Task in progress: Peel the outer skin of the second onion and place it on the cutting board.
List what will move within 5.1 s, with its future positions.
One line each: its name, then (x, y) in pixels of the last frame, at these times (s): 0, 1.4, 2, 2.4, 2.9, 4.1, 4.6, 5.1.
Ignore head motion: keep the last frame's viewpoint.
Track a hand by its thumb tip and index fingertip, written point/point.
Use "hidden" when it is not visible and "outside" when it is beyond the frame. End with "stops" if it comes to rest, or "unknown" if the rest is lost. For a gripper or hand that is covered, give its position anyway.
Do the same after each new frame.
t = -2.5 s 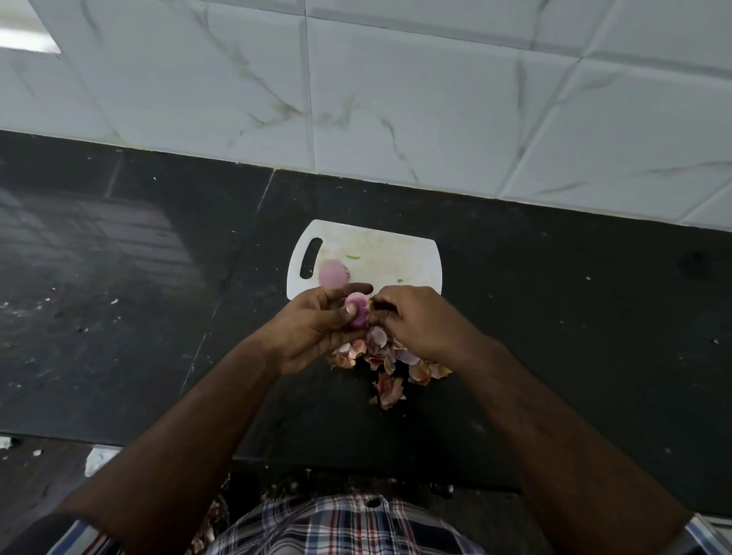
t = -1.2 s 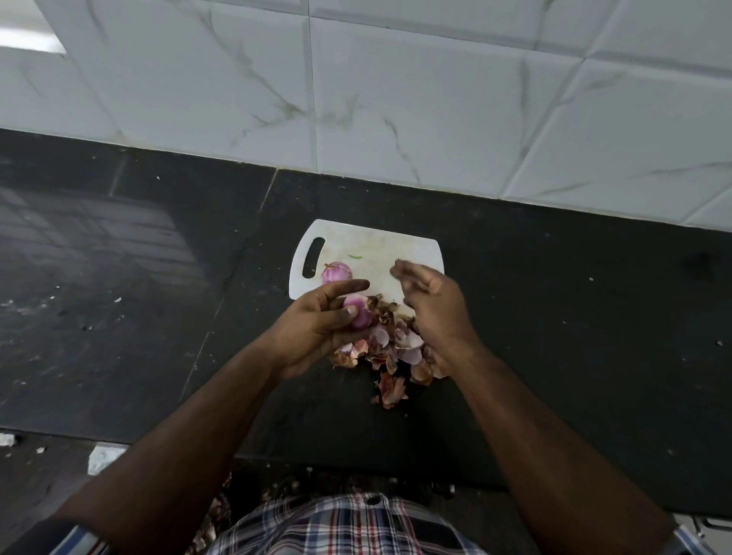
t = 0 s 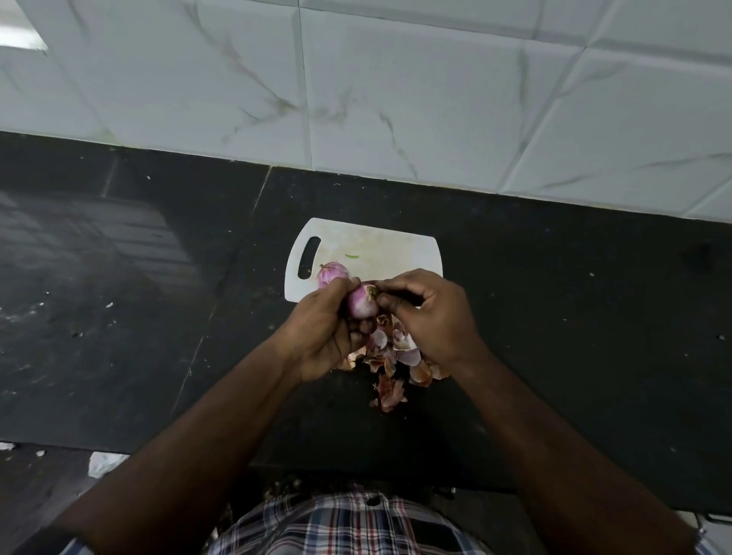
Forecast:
smaller red onion: (363, 301) (353, 298) (362, 303) (353, 294) (357, 296) (352, 286) (365, 291) (363, 310)
left hand: (359, 280)/(372, 293) (352, 281)/(378, 289) (363, 288)/(388, 288) (348, 281)/(369, 276) (355, 290)/(371, 272) (339, 276)/(349, 304) (346, 275)/(361, 283) (368, 301)/(380, 289)
right hand: (379, 296)/(376, 281) (401, 284)/(381, 276) (377, 302)/(388, 312) (392, 304)/(379, 298) (375, 296)/(380, 312) (344, 299)/(340, 263) (377, 274)/(373, 276) (355, 199)/(335, 222)

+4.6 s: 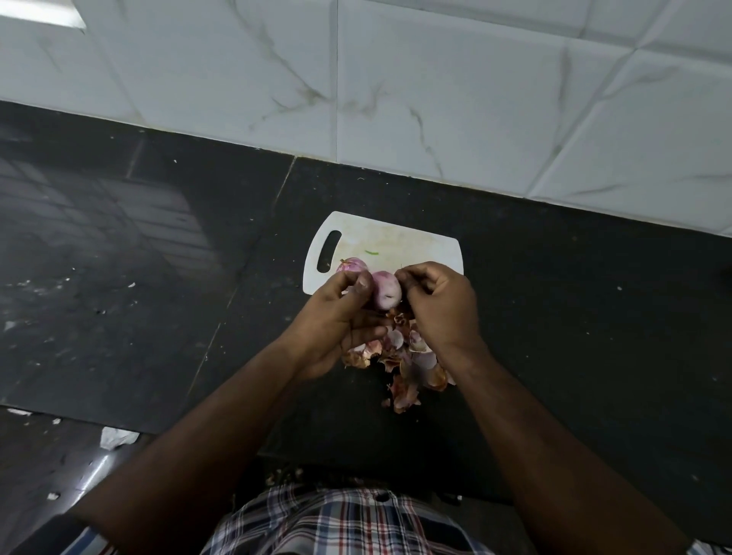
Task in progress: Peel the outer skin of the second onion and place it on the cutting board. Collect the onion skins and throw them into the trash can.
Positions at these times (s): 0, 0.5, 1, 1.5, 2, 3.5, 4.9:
smaller red onion: (387, 291) (386, 310) (406, 320) (368, 284) (341, 258) hidden (350, 245)
larger peeled red onion: (352, 270) (352, 270) (352, 270) (352, 270) (352, 270) (376, 249) (376, 250)
pile of onion skins: (400, 358) (400, 358) (400, 358) (400, 358) (400, 358) (400, 358) (387, 349)
left hand: (370, 273)/(384, 282) (393, 302)/(404, 290) (402, 315)/(425, 301) (360, 198)/(400, 209) (362, 246)/(355, 249) (383, 271)/(362, 227) (371, 397)/(377, 302)
right hand: (400, 273)/(395, 275) (386, 196)/(363, 218) (425, 191)/(391, 224) (385, 193)/(403, 170) (420, 262)/(424, 253) (405, 314)/(395, 292) (385, 377)/(417, 313)

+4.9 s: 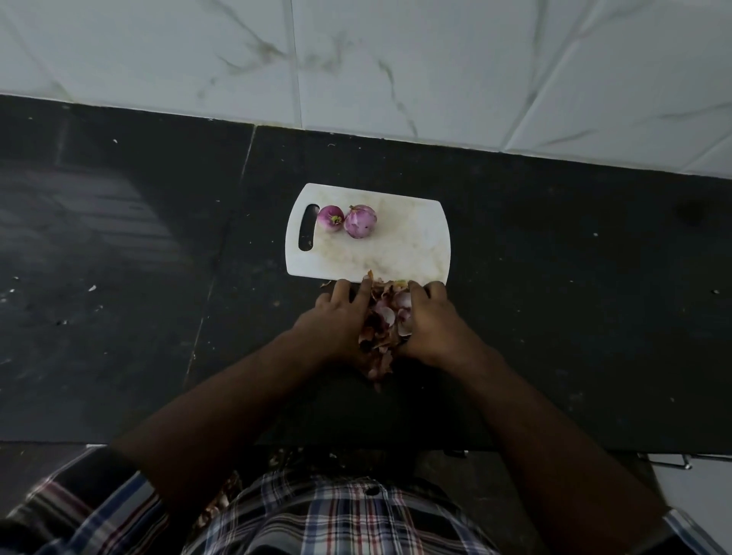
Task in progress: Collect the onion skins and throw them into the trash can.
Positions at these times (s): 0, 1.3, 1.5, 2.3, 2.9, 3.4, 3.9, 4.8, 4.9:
pile of onion skins: (385, 322) (372, 321) (353, 332) (205, 458) (185, 516) (196, 505) stops
left hand: (374, 372)/(368, 276) (357, 324)/(355, 323) (333, 342)/(330, 340) (147, 552)/(139, 538) outside/(107, 534) outside/(91, 553) (210, 435)/(208, 389) (340, 310)/(347, 282) (349, 319)/(354, 291)
right hand: (386, 350)/(410, 282) (361, 333)/(370, 330) (340, 357)/(345, 348) outside/(154, 523) outside/(133, 543) outside (274, 408)/(303, 370) (388, 305)/(395, 287) (364, 327)/(367, 304)

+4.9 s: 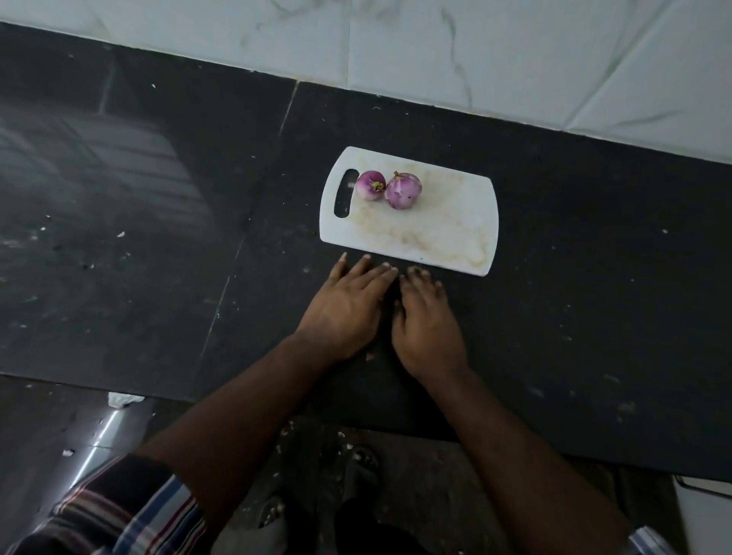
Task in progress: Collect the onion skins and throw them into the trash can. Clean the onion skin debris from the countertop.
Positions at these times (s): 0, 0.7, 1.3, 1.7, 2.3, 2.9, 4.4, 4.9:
small onion skin scraps: (397, 267) (375, 260) (341, 317) (358, 361) (325, 439) hidden hidden hidden
left hand: (383, 293)/(391, 265) (361, 288)/(363, 259) (302, 387)/(329, 381) (321, 428)/(353, 432) (317, 418)/(349, 429) (202, 457)/(221, 447) unknown
right hand: (398, 304)/(402, 281) (374, 294)/(380, 268) (344, 347)/(341, 316) (321, 318)/(309, 298) (371, 309)/(361, 294) (187, 453)/(168, 446) unknown

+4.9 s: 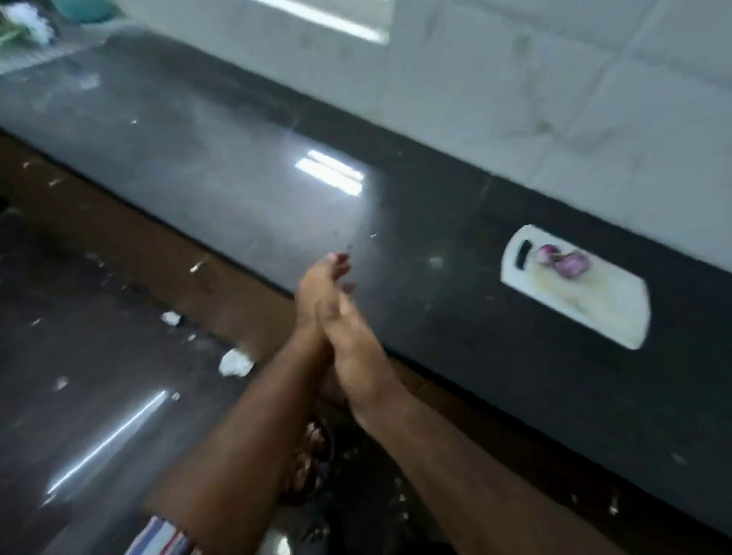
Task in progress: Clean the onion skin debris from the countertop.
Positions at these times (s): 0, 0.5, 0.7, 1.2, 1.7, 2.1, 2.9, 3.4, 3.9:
larger peeled red onion: (572, 264) (572, 264) (578, 264) (652, 230) (666, 209) (693, 183) (685, 180) (680, 178) hidden
left hand: (329, 255)/(347, 255) (550, 261)/(555, 249) (585, 239)/(601, 235) (688, 162)/(695, 193) (685, 118)/(683, 136) (672, 161)/(689, 180) (685, 112)/(697, 129) (703, 169)/(707, 171) (652, 150)/(691, 172)
right hand: (324, 299)/(326, 296) (580, 263)/(610, 252) (574, 248)/(581, 242) (693, 187)/(683, 187) (691, 178)/(706, 160) (721, 150)/outside (681, 172)/(706, 138) outside/(706, 136) (697, 108)/(676, 117)

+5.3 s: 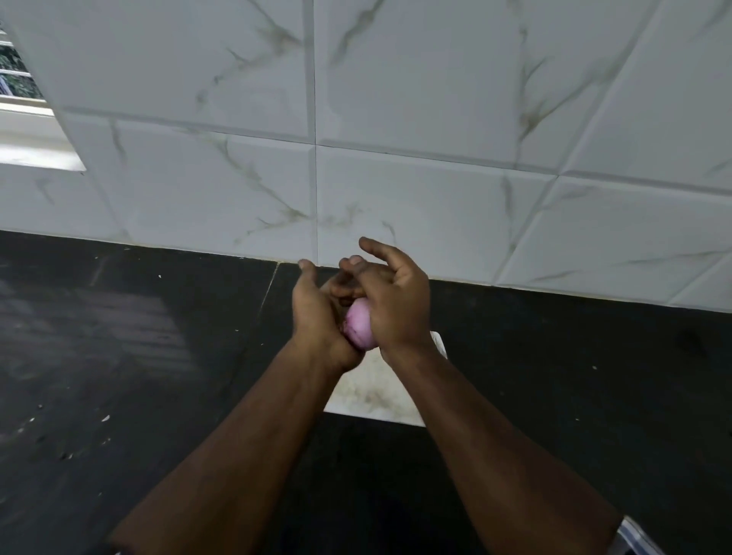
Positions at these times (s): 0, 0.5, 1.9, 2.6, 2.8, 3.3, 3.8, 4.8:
smaller red onion: hidden hidden hidden (358, 342) (361, 342) (370, 341) (381, 340) (389, 355)
larger peeled red onion: (363, 324) (376, 318) (392, 344) (396, 349) hidden hidden hidden hidden
left hand: (308, 259)/(372, 268) (333, 277)/(390, 278) (353, 303)/(347, 283) (357, 333)/(373, 326) (379, 317)/(402, 311) (331, 276)/(384, 283) (386, 318)/(394, 295) (395, 365)/(389, 336)
right hand: (351, 260)/(354, 241) (398, 252)/(395, 233) (395, 337)/(400, 335) (418, 292)/(417, 298) (360, 260)/(356, 267) (360, 297)/(352, 257) (384, 268)/(397, 251) (411, 282)/(392, 279)

